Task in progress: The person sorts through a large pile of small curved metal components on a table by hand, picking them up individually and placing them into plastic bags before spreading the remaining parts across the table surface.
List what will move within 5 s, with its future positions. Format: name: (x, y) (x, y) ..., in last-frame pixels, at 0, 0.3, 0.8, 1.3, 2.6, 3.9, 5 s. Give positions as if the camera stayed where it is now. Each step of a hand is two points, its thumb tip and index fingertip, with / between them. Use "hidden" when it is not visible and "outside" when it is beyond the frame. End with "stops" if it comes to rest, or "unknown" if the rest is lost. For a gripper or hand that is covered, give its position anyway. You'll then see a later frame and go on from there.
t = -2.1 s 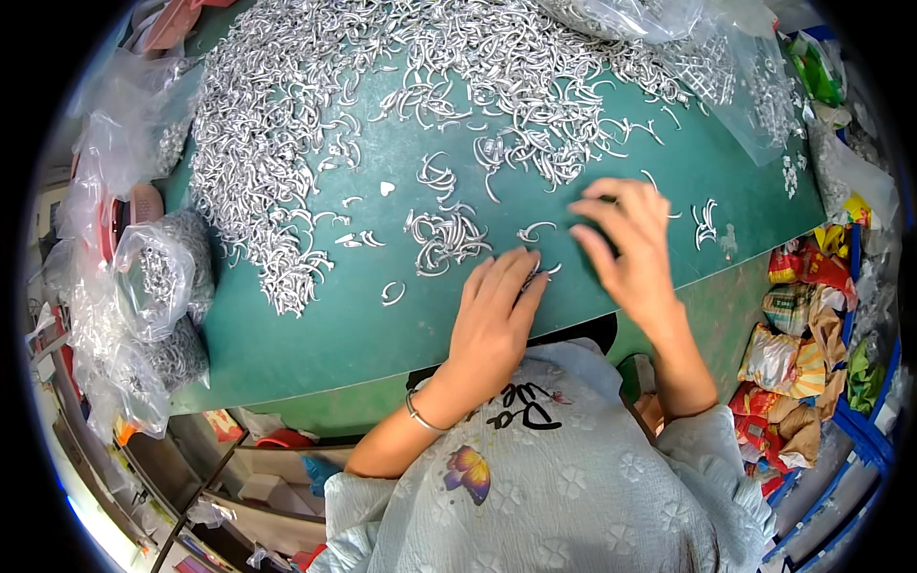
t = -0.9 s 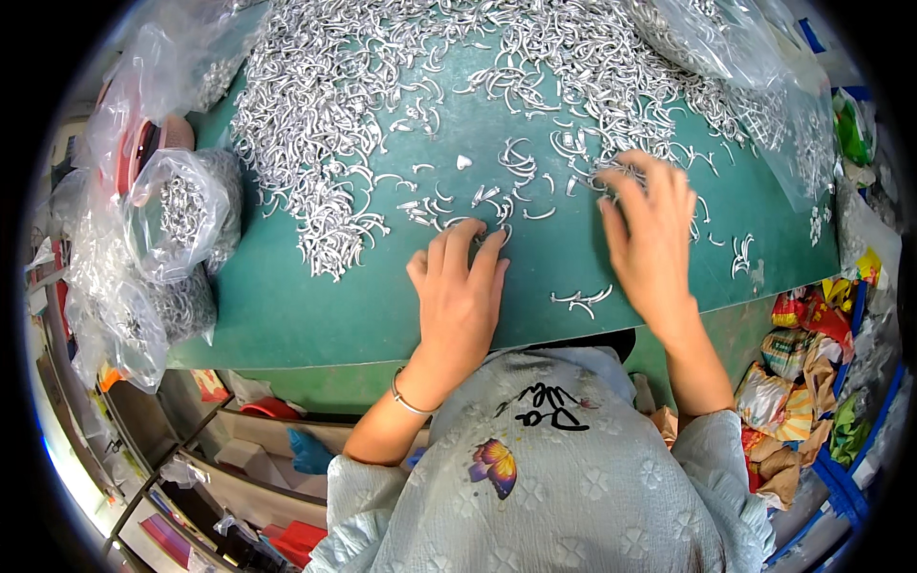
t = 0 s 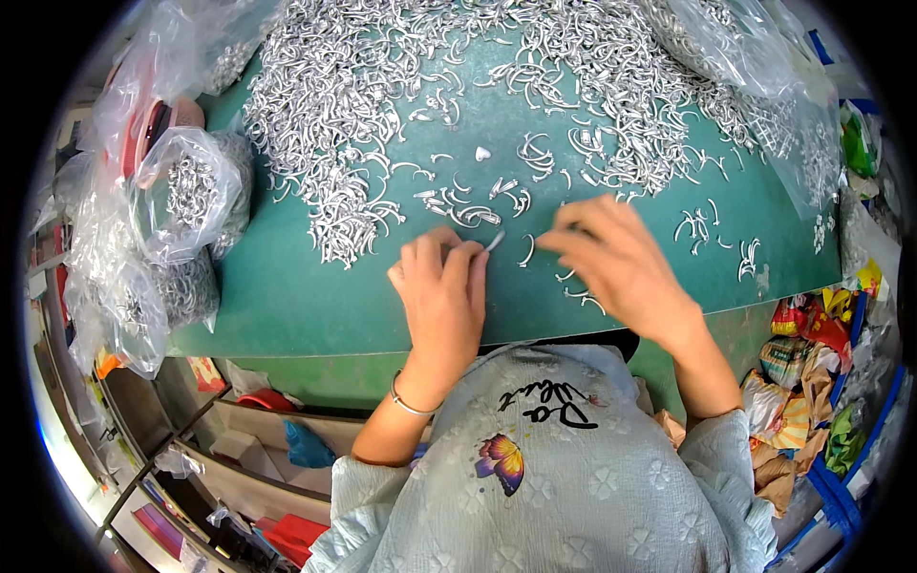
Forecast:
left hand: (479, 259)/(478, 247) (538, 302)/(541, 286) (589, 318)/(609, 285) (535, 259)/(554, 231) (617, 254)/(642, 227) (592, 259)/(607, 230) (617, 280)/(640, 242)
right hand: (570, 264)/(558, 248) (578, 226)/(576, 214) (636, 241)/(630, 224) (576, 282)/(588, 267) (667, 221)/(685, 200) (635, 247)/(644, 223) (686, 267)/(690, 254)

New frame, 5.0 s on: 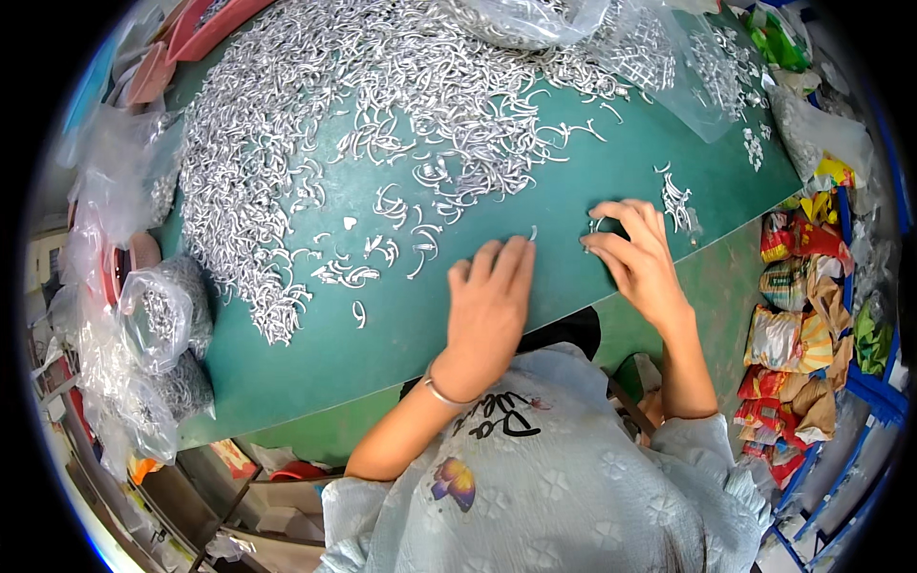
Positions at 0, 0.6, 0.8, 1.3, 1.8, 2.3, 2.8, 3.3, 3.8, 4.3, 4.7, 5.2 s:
left hand: (521, 284)/(529, 242) (591, 253)/(612, 216) (532, 283)/(547, 240) (479, 304)/(475, 284) (372, 305)/(360, 283) (430, 306)/(422, 295) (397, 297)/(386, 290) (479, 325)/(460, 290) (445, 336)/(442, 309) (460, 332)/(461, 314) (466, 342)/(472, 318) (459, 342)/(462, 322)
right hand: (593, 246)/(591, 232) (640, 215)/(648, 208) (627, 213)/(635, 196) (500, 250)/(495, 228) (479, 255)/(472, 230) (487, 296)/(470, 281) (475, 273)/(471, 255) (443, 224)/(408, 199) (481, 244)/(475, 226) (507, 269)/(502, 254) (504, 310)/(497, 294) (562, 192)/(570, 188)

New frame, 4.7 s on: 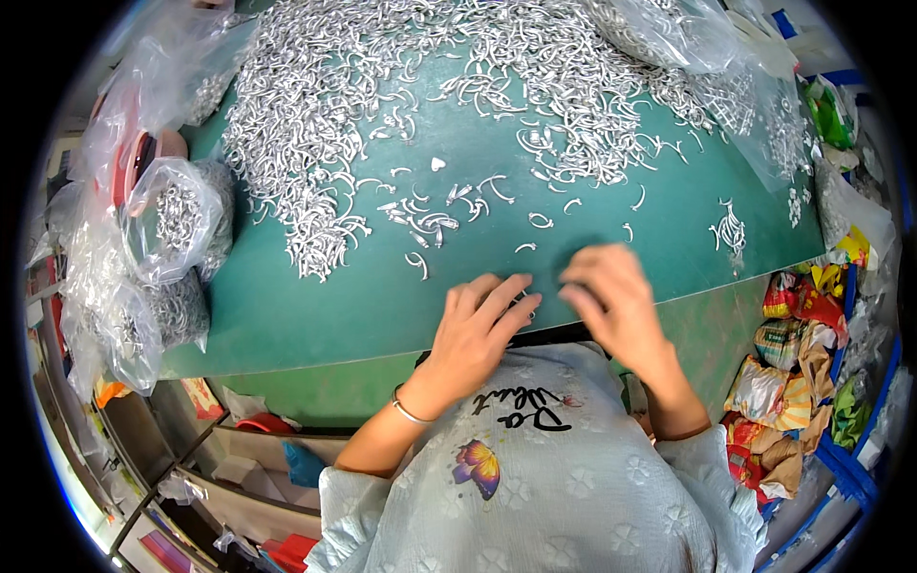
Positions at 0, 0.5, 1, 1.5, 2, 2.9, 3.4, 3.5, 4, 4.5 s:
bunch of curved metal parts: (524, 301) (521, 304) (509, 298) (509, 297) hidden hidden (311, 296) (310, 298) (295, 314) (295, 314)
cluster of curved metal parts: (420, 221) (420, 221) (420, 221) (420, 221) (420, 221) (420, 221) (420, 215) (435, 223) (513, 230) (527, 226)
left hand: (518, 319)/(536, 295) (508, 317)/(520, 297) (506, 321)/(518, 303) (502, 325)/(513, 304) (485, 308)/(496, 287) (418, 310)/(420, 295) (312, 303)/(309, 290) (310, 304)/(307, 289) (432, 300)/(432, 268) (457, 308)/(433, 275)
right hand: (567, 294)/(568, 276) (639, 198)/(647, 196) (553, 295)/(541, 280) (525, 230)/(526, 224) (528, 185)/(527, 177) (527, 280)/(524, 246) (451, 242)/(441, 205) (461, 257)/(445, 234) (510, 269)/(506, 243) (537, 258)/(546, 238)

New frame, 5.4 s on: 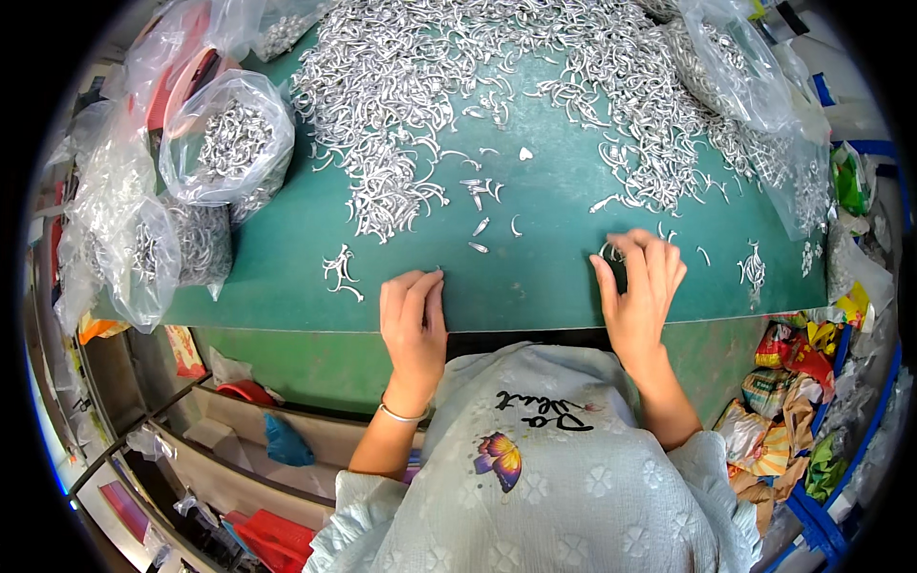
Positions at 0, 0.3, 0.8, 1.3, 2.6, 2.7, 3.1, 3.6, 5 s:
bunch of curved metal parts: (341, 272) (341, 272) (345, 263) (326, 248) (319, 266) stops
left hand: (437, 284)/(435, 273) (454, 283)/(452, 270) (393, 284)/(386, 265) (346, 247)/(326, 230) (460, 231)/(461, 214) (477, 246)/(477, 227) (474, 268)/(475, 255) (485, 285)/(481, 263) (415, 229)/(409, 223)
right hand: (597, 258)/(608, 245) (514, 302)/(506, 284) (523, 255)/(514, 221) (458, 252)/(432, 230) (558, 221)/(553, 201) (549, 240)/(540, 224) (547, 253)/(542, 246) (515, 304)/(508, 280) (455, 203)/(457, 188)

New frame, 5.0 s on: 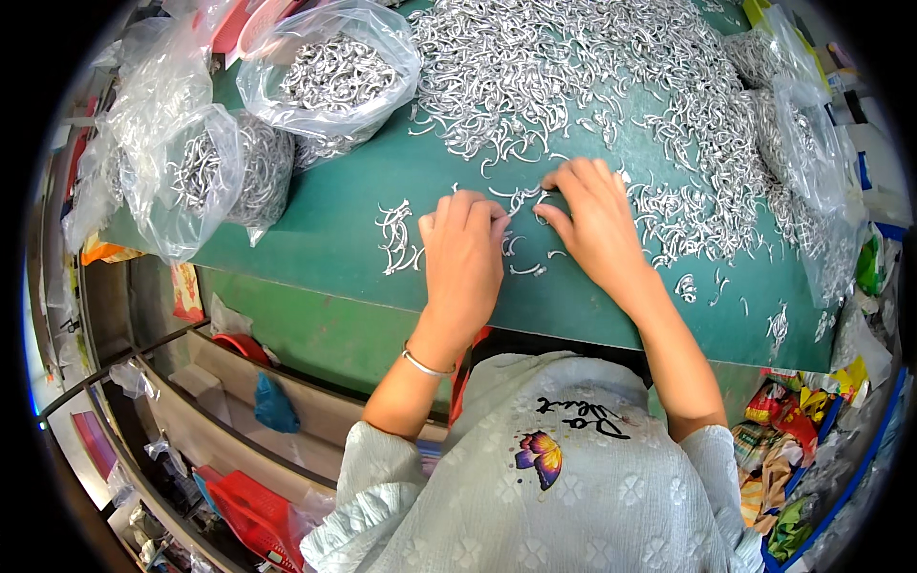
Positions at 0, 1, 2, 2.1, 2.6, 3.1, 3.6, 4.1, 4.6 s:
left hand: (501, 221)/(500, 214) (459, 264)/(454, 256) (514, 294)/(504, 280) (528, 301)/(521, 284) (508, 310)/(513, 297) (549, 315)/(554, 297) (535, 310)/(544, 297) (531, 301)/(532, 287) (553, 301)/(555, 287)
right hand: (543, 206)/(551, 192) (518, 282)/(523, 266) (540, 299)/(536, 279) (554, 276)/(554, 250) (601, 262)/(604, 251) (628, 281)/(635, 249) (677, 244)/(680, 231) (666, 233)/(668, 225) (632, 288)/(622, 264)

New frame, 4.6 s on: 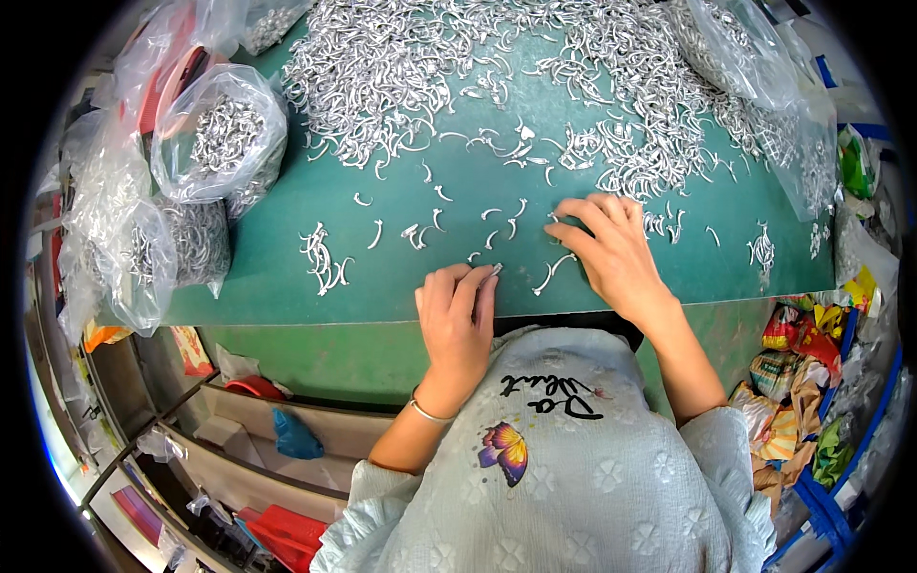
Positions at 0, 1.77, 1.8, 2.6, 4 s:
left hand: (492, 281)/(487, 267) (526, 278)/(527, 259) (520, 278)/(519, 260) (429, 286)/(428, 271) (525, 223)/(528, 169)
right hand: (575, 248)/(555, 225) (568, 261)/(570, 243) (564, 266)/(565, 249) (457, 249)/(441, 236) (561, 234)/(582, 187)

